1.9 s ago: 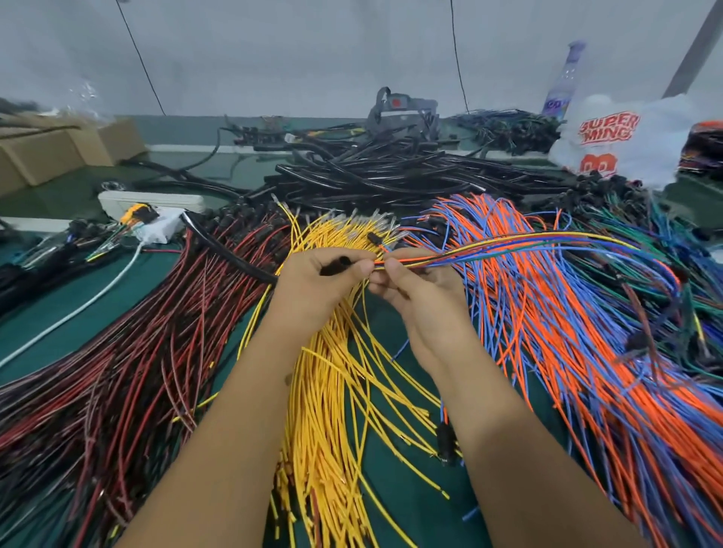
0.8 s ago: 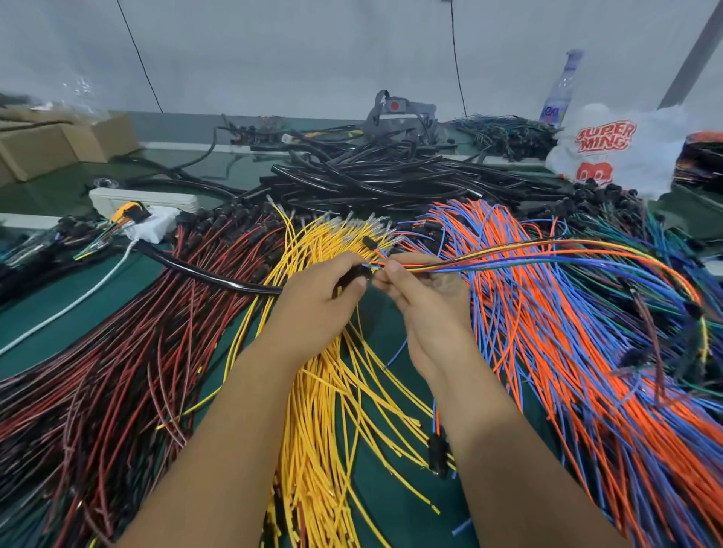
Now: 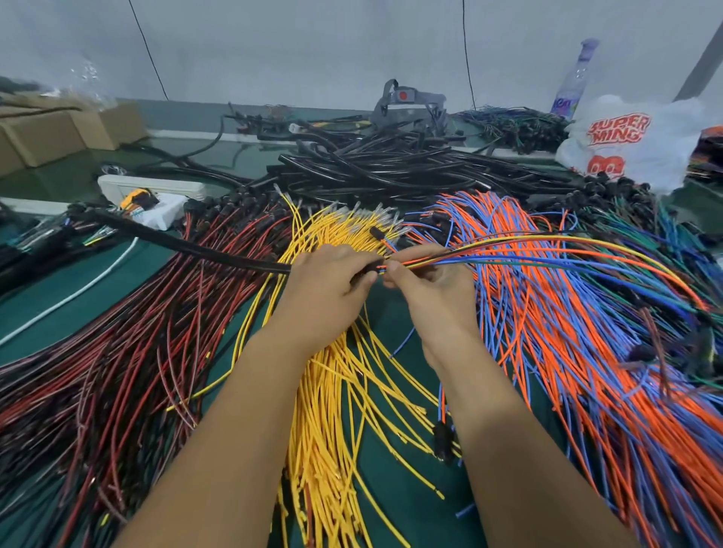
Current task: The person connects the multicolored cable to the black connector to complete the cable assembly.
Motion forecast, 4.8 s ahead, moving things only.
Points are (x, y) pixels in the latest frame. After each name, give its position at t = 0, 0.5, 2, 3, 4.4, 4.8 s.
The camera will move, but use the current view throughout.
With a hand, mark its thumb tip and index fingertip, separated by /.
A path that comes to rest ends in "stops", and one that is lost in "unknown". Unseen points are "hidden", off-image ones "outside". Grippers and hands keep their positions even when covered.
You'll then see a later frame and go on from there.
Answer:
black cable sleeve: (226, 259) (245, 279) (238, 277) (239, 289) (218, 284) (219, 287)
multicolored wire bundle with black connectors: (537, 247) (532, 243) (543, 255) (526, 256) (498, 263) (494, 263)
left hand: (373, 269)/(385, 253) (379, 273)/(382, 279) (380, 270)/(374, 279) (377, 274)/(372, 286) (369, 265)/(369, 258) (370, 262)/(374, 253)
right hand: (391, 269)/(389, 261) (385, 263)/(387, 256) (399, 248)/(389, 255) (404, 245)/(395, 257) (480, 237)/(474, 256) (460, 232)/(450, 241)

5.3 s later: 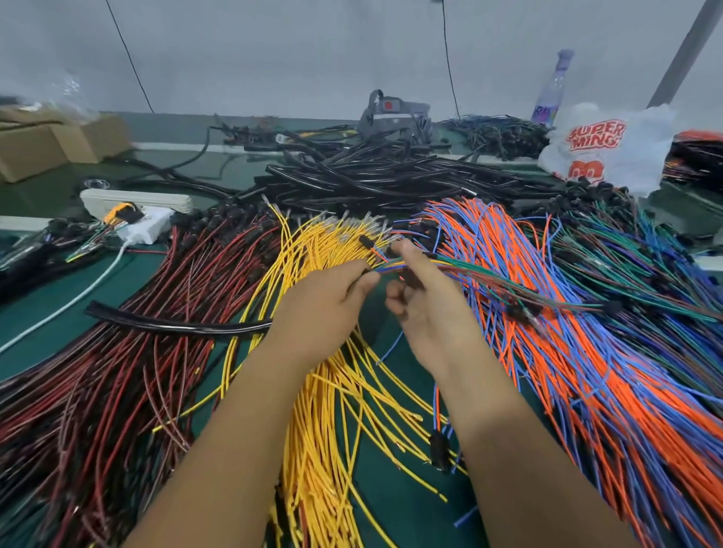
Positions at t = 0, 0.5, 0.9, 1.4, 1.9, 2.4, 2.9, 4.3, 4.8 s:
black cable sleeve: (224, 329) (235, 317) (246, 318) (253, 320) (244, 318) (244, 309) (244, 310) (218, 332) (224, 331)
multicolored wire bundle with black connectors: (463, 271) (467, 271) (457, 263) (468, 263) (459, 264) (455, 265) (447, 270) (412, 244) (422, 265)
left hand: (375, 273)/(363, 294) (381, 283)/(366, 292) (387, 287)/(370, 315) (385, 282)/(393, 294) (382, 277)/(394, 286) (370, 276)/(383, 268) (373, 272)/(374, 281) (363, 255)/(370, 260) (380, 278)/(382, 282)
right hand: (394, 246)/(389, 250) (392, 253)/(387, 267) (387, 253)/(397, 268) (401, 248)/(400, 264) (397, 245)/(399, 265) (400, 256)/(401, 252) (388, 251)/(384, 258) (423, 235)/(400, 238) (444, 243)/(429, 235)

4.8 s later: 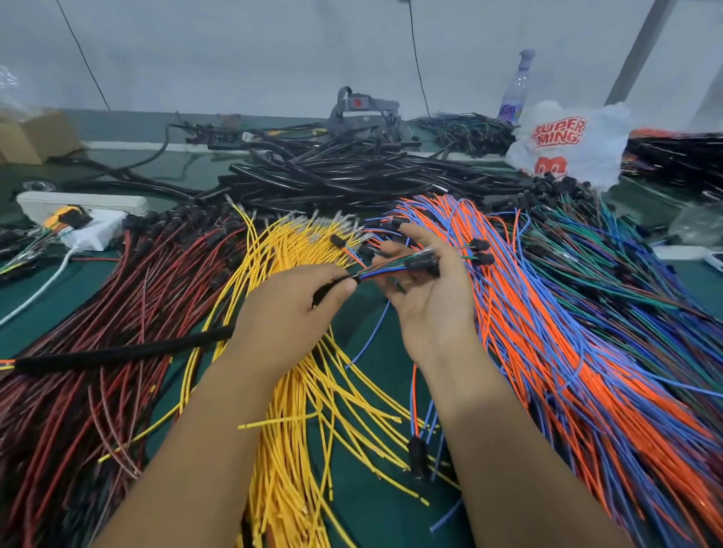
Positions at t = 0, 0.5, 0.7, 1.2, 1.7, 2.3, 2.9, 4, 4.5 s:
black cable sleeve: (181, 343) (187, 344) (189, 343) (170, 341) (170, 337) (152, 359) (156, 362) (147, 374) (152, 367)
multicolored wire bundle with black connectors: (393, 263) (378, 259) (376, 259) (388, 268) (379, 275) (363, 250) (367, 253) (361, 253) (364, 264)
left hand: (351, 279)/(353, 283) (342, 268)/(335, 302) (343, 269)/(336, 306) (357, 275)/(342, 299) (365, 285)/(347, 284) (333, 258)/(321, 269) (344, 271)/(338, 274) (324, 259)/(326, 257) (334, 270)/(331, 259)

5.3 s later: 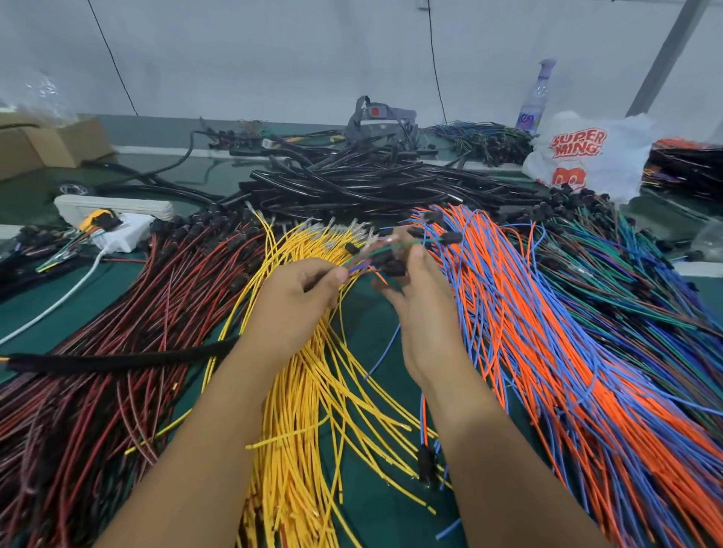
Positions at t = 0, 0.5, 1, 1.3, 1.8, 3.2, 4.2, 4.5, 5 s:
black cable sleeve: (181, 355) (187, 353) (191, 347) (186, 352) (186, 360) (196, 348) (206, 347) (200, 350) (194, 352)
multicolored wire bundle with black connectors: (378, 254) (377, 258) (387, 274) (383, 277) (377, 264) (389, 293) (364, 260) (361, 255) (360, 267)
left hand: (337, 268)/(344, 293) (352, 279)/(349, 301) (358, 287)/(367, 274) (358, 287)/(364, 272) (346, 270)/(351, 291) (391, 310)/(365, 315) (344, 250)/(345, 287) (344, 266)/(345, 281) (346, 282)/(353, 269)
right hand: (410, 246)/(384, 234) (396, 250)/(380, 240) (429, 238)/(394, 236) (419, 242)/(394, 228) (399, 246)/(380, 230) (415, 244)/(387, 244) (388, 258)/(371, 254) (382, 259)/(363, 249) (374, 267)/(373, 272)

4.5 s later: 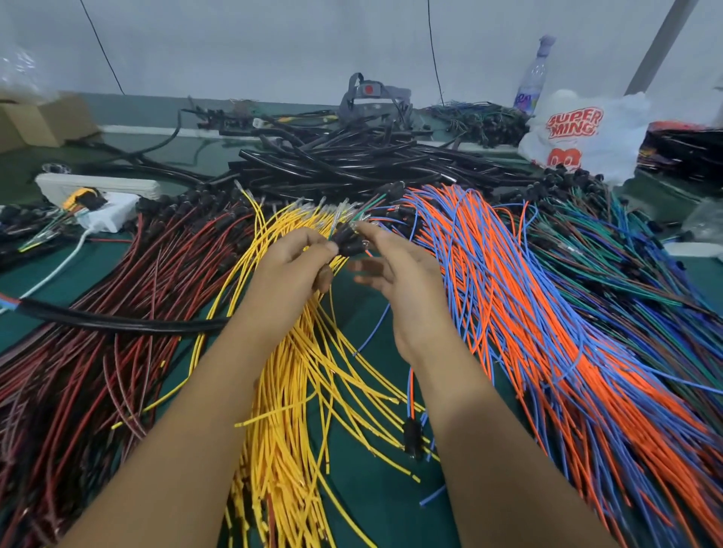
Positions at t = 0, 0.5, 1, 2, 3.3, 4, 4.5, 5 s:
black cable sleeve: (186, 327) (181, 329) (219, 296) hidden hidden hidden hidden hidden
multicolored wire bundle with black connectors: (350, 232) (349, 244) (384, 225) hidden hidden hidden hidden hidden
red and black wire with connector: hidden hidden hidden hidden hidden (315, 233) (290, 218) (254, 222)
left hand: (333, 243)/(334, 258) (335, 260)/(342, 247) (320, 260)/(314, 271) (72, 248)/(55, 233) (126, 214)/(127, 210) (337, 104)/(360, 111) (287, 217)/(301, 221) (264, 217)/(283, 224)
right hand: (372, 236)/(352, 226) (363, 245)/(362, 249) (392, 237)/(403, 236) (295, 292)/(290, 298) (305, 280)/(296, 285) (350, 237)/(286, 258) (326, 276)/(319, 287) (336, 280)/(340, 289)

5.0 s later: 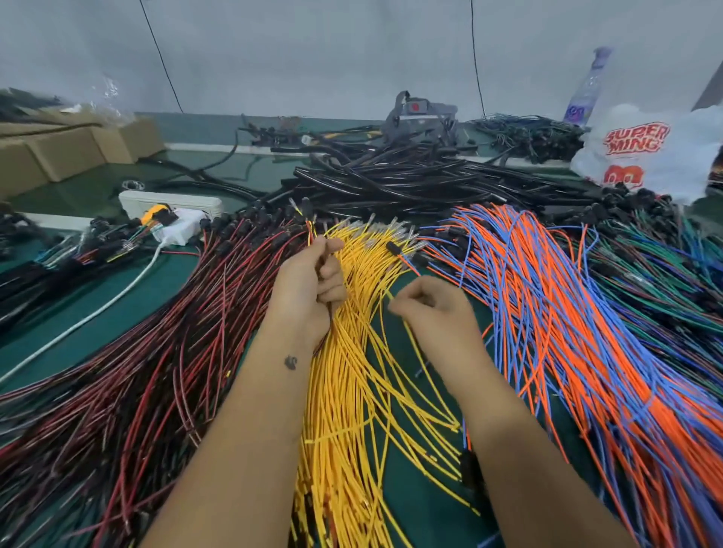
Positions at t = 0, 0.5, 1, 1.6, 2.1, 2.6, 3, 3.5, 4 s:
red and black wire with connector: (313, 243) (325, 305) (409, 272) (346, 239) (354, 244) (350, 237) (355, 232) (405, 257) (408, 267)
yellow wire with clear terminal: hidden (363, 230) (431, 273) (360, 234) (361, 235) (353, 235) (363, 232) (420, 254) (421, 261)
orange and blue wire with connector: (412, 268) (412, 268) (412, 268) (422, 276) (407, 290) (409, 230) (371, 265) (419, 269) (417, 273)
left hand: (321, 238)/(340, 246) (350, 250)/(374, 250) (411, 277)/(424, 300) (356, 260)/(353, 267) (362, 256)/(383, 263) (355, 248)/(367, 252) (356, 235)/(379, 244) (407, 260)/(419, 283) (408, 267)/(419, 296)
right hand: (389, 302)/(393, 311) (367, 330)/(372, 342) (419, 276)/(416, 288) (423, 297)/(424, 275) (425, 300)/(436, 305) (424, 276)/(427, 276) (385, 308)/(386, 313) (413, 263)/(438, 252) (429, 263)/(429, 244)

